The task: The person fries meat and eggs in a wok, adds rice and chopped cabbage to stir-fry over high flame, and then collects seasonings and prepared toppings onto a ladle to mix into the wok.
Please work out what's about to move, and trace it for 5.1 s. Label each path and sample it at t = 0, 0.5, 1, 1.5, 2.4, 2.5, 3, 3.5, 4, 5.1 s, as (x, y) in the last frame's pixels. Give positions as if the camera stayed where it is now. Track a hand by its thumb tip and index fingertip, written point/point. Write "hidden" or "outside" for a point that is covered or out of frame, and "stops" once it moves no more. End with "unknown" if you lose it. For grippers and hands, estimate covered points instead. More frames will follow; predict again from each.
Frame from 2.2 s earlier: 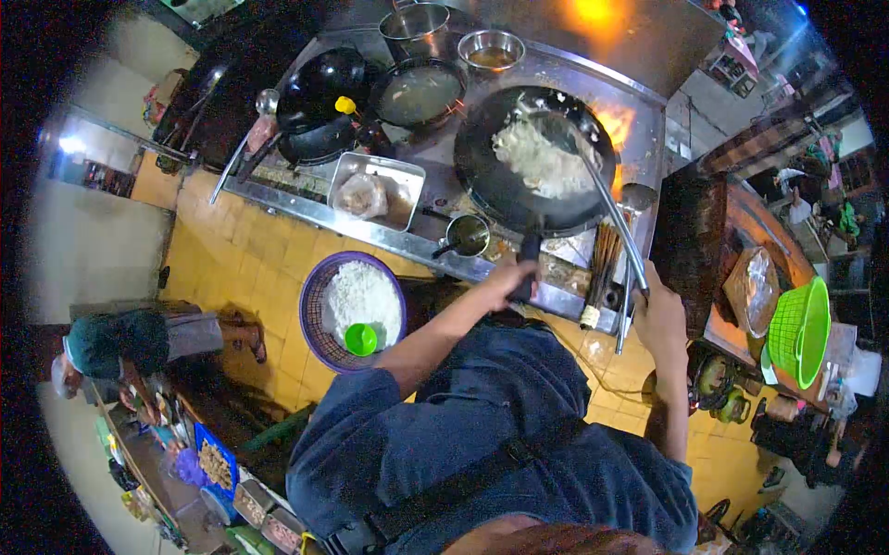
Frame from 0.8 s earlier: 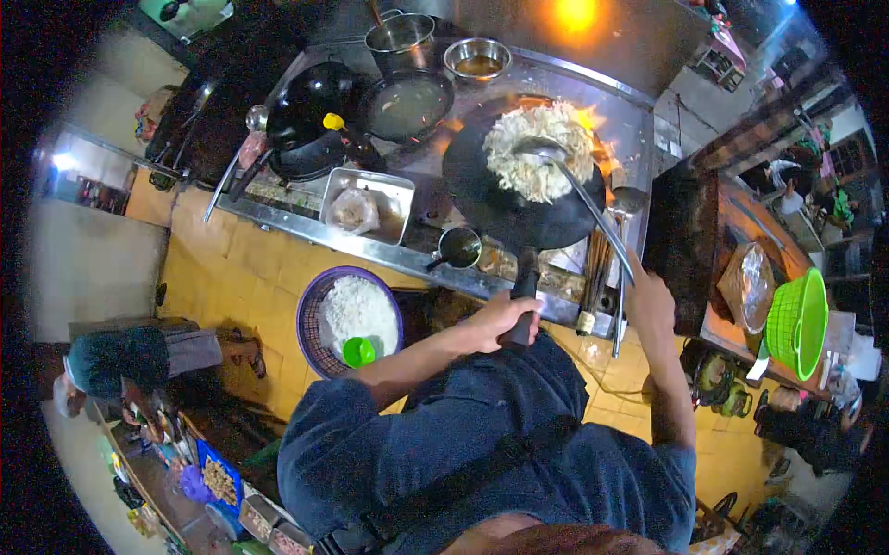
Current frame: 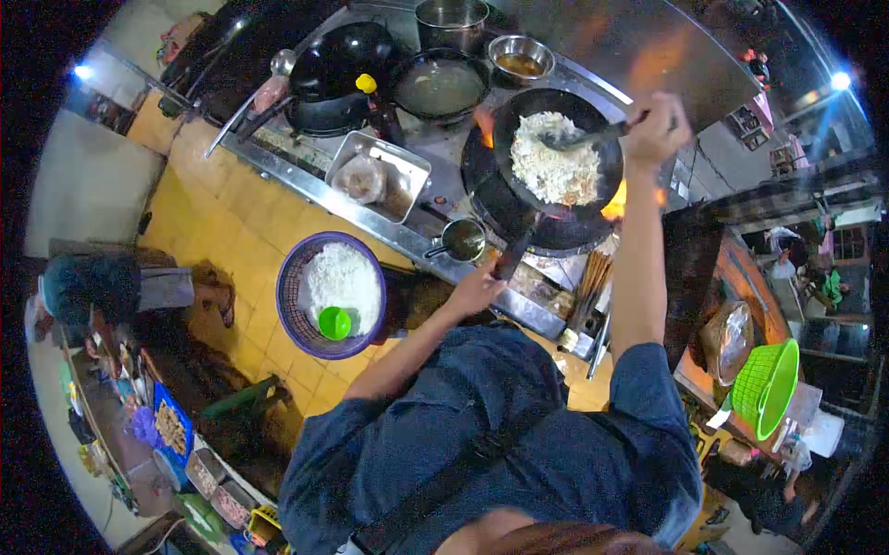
long-handled metal ladle: (597, 136) (596, 149) (598, 143) (598, 132) (603, 156) (603, 163) (601, 131) (586, 131) (601, 135) (584, 222)
left hand: (502, 282)/(492, 263) (456, 295)/(453, 286) (460, 294)/(459, 286) (457, 293)/(452, 285) (458, 296)/(455, 287) (458, 294)/(454, 286) (453, 296)/(448, 287) (465, 292)/(461, 283) (495, 292)/(491, 276) (546, 254)/(545, 262)
right hand: (661, 98)/(650, 112) (656, 87)/(647, 100) (650, 76)/(640, 91) (633, 79)/(625, 97) (655, 91)/(646, 100) (655, 96)/(644, 104) (657, 99)/(648, 110) (643, 73)/(633, 85) (639, 114)/(631, 118) (594, 277)/(602, 255)

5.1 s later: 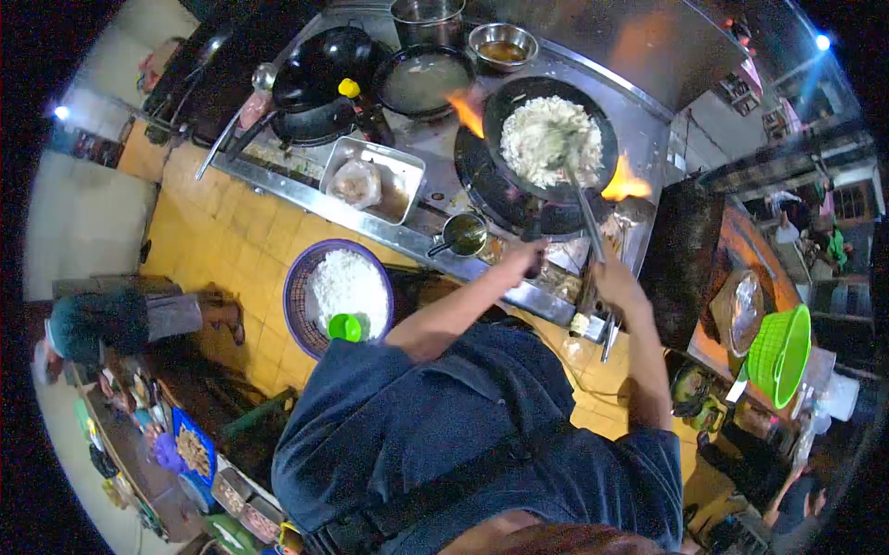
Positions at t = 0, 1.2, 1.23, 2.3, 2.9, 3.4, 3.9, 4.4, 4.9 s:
black wok with fried rice: (550, 140) (553, 138) (551, 137) (550, 164) (525, 172) (551, 180) (560, 151) (566, 171) (568, 179)
long-handled metal ladle: (583, 205) (589, 215) (591, 211) (577, 218) (572, 246) (574, 248) (584, 196) (583, 210) (579, 229)
left hand: (549, 241)/(548, 249) (535, 243)/(533, 241) (536, 244)/(535, 241) (543, 238)/(539, 247) (538, 296)/(532, 303) (539, 256)/(532, 266) (537, 246)/(532, 245) (570, 245)/(565, 256) (557, 269)/(552, 280)
right hand: (599, 260)/(605, 237) (594, 268)/(604, 260) (594, 265)/(604, 257) (619, 293)/(622, 270) (594, 315)/(599, 278) (598, 308)/(602, 281) (578, 261)/(584, 263) (615, 272)/(624, 260) (623, 305)/(619, 267)

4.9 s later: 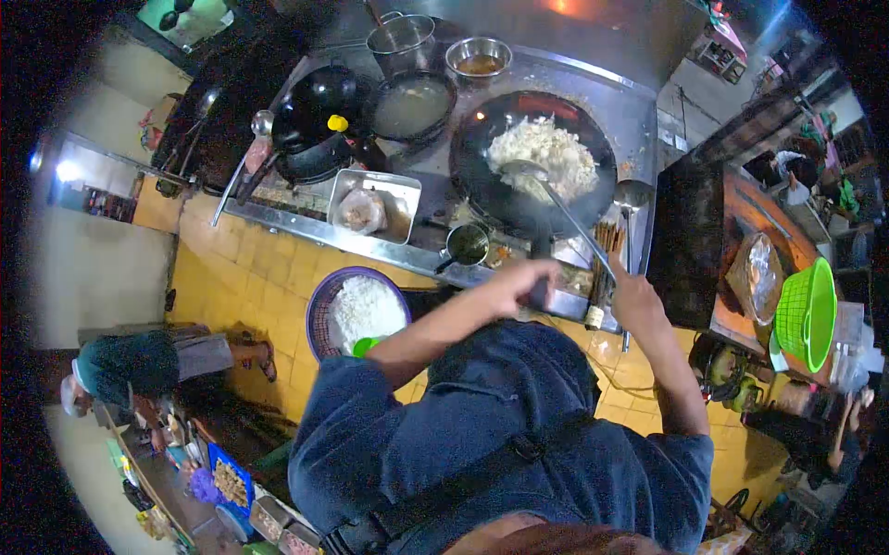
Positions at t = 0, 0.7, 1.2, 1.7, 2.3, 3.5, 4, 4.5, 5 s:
black wok with fried rice: (535, 166) (528, 138) (516, 137) (513, 136) (510, 131) (522, 129) (521, 129) (530, 131) (522, 162)
long-handled metal ladle: (569, 218) (581, 185) (553, 130) (555, 128) (549, 94) (533, 87) (537, 101) (557, 123) (577, 198)
left hand: (552, 260)/(548, 271) (529, 238)/(519, 235) (521, 254)/(507, 241) (521, 254)/(509, 243) (520, 256)/(507, 244) (523, 257)/(510, 246) (523, 255)/(513, 245) (525, 252)/(512, 245) (561, 234)/(559, 242)
right hand: (626, 287)/(616, 249) (615, 213)/(607, 217) (574, 49)/(567, 58) (578, 61)/(574, 72) (574, 34)/(573, 46) (572, 14)/(568, 31) (577, 22)/(568, 31) (590, 117)/(584, 124) (634, 266)/(628, 233)

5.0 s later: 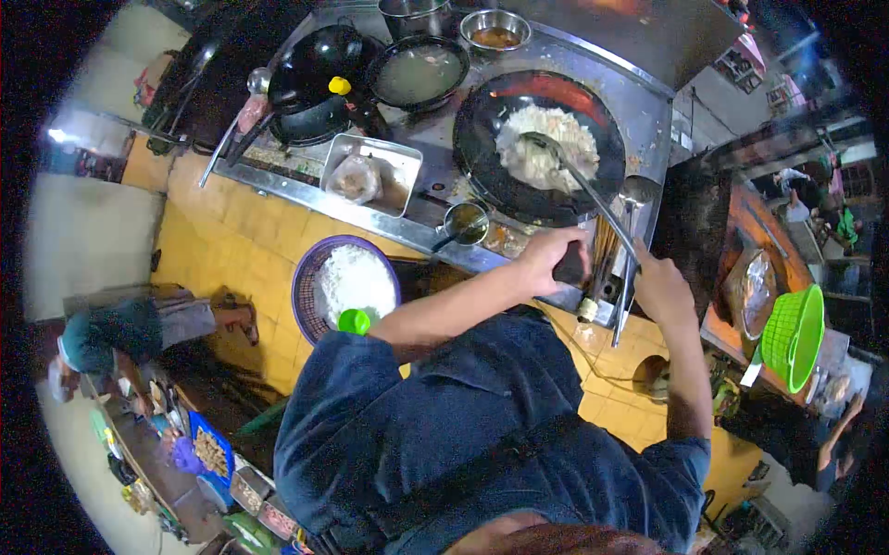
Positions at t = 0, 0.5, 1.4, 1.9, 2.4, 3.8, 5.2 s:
black wok with fried rice: (542, 150) (552, 158) (567, 128) (681, 276) hidden hidden hidden
long-handled metal ladle: (590, 193) (582, 221) (594, 191) (655, 342) (681, 512) outside outside
left hand: (568, 226)/(565, 234) (544, 249)/(545, 257) (535, 233)/(521, 224) (628, 377)/(623, 373) (651, 521)/(650, 517) outside outside
right hand: (641, 271)/(638, 237) (622, 296)/(617, 256) (590, 248)/(588, 241) (644, 406)/(641, 379) (632, 534)/(640, 529) outside outside

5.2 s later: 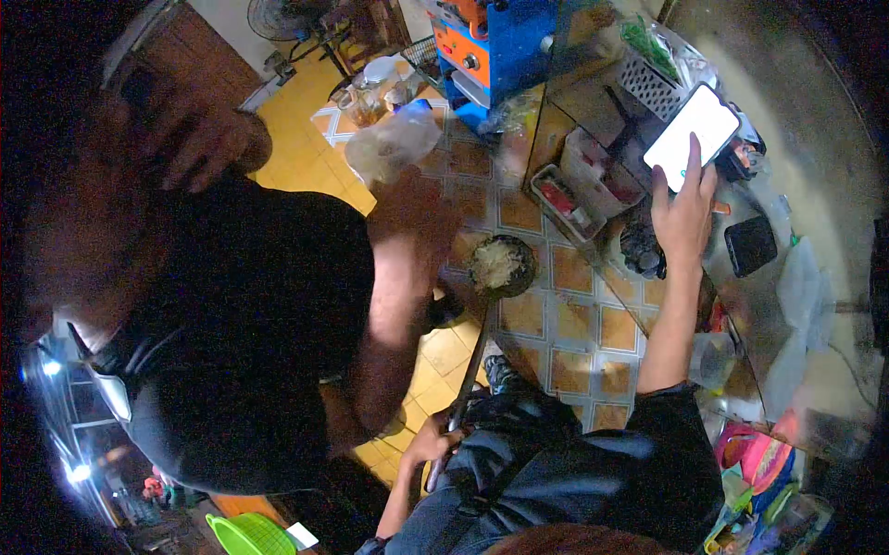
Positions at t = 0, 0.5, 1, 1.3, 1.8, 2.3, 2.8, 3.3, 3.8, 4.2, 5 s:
long-handled metal ladle: (476, 354) (496, 265) (494, 348) (491, 353) (520, 391) (603, 472) (678, 501) (678, 525) outside outside outside
left hand: (467, 426)/(465, 413) (459, 431)/(458, 410) (463, 427)/(468, 412) (462, 434)/(469, 407) (470, 460)/(481, 441) (534, 513)/(541, 504) (632, 544)/(633, 538) outside outside outside outside
right hand: (663, 164)/(696, 134) (681, 187)/(724, 160) (678, 221)/(701, 201) (674, 221)/(693, 202) (648, 381)/(655, 366) (657, 534)/(667, 529) (712, 518)/(713, 515) (718, 520)/(718, 517) (710, 529)/(710, 526) stops

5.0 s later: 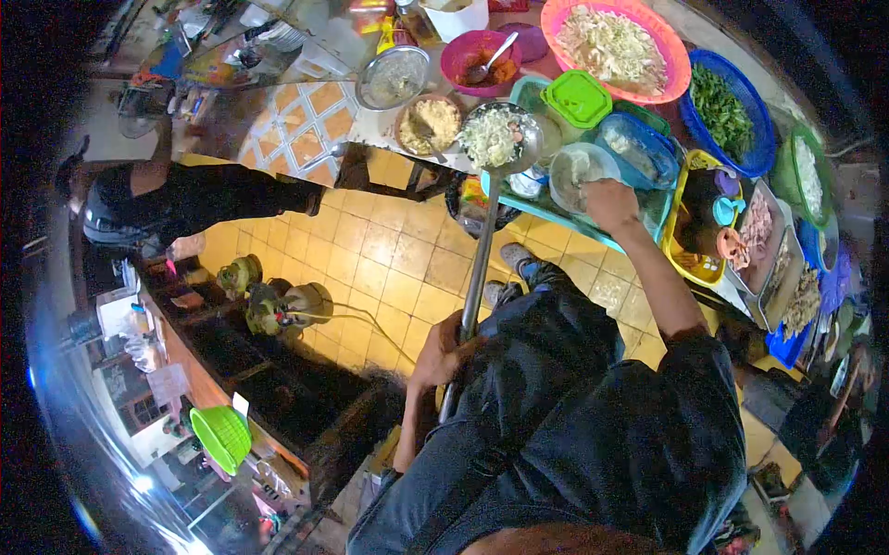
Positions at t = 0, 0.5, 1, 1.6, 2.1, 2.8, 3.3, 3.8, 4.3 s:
long-handled metal ladle: (483, 247) (484, 252) (494, 243) (490, 242) (487, 242) (482, 239) (425, 211) (232, 214) (186, 188)
left hand: (482, 337)/(474, 327) (484, 340)/(472, 330) (490, 333)/(476, 325) (483, 331)/(470, 322) (483, 331)/(468, 323) (474, 325)/(461, 317) (408, 303)/(416, 283) (244, 269)/(250, 263) (192, 216)/(192, 219)
right hand: (594, 191)/(594, 190) (602, 197)/(593, 189) (599, 176)/(599, 177) (607, 187)/(601, 182) (597, 191)/(590, 186) (604, 186)/(598, 178) (583, 165)/(584, 159) (213, 106)/(211, 80) (181, 56)/(185, 30)

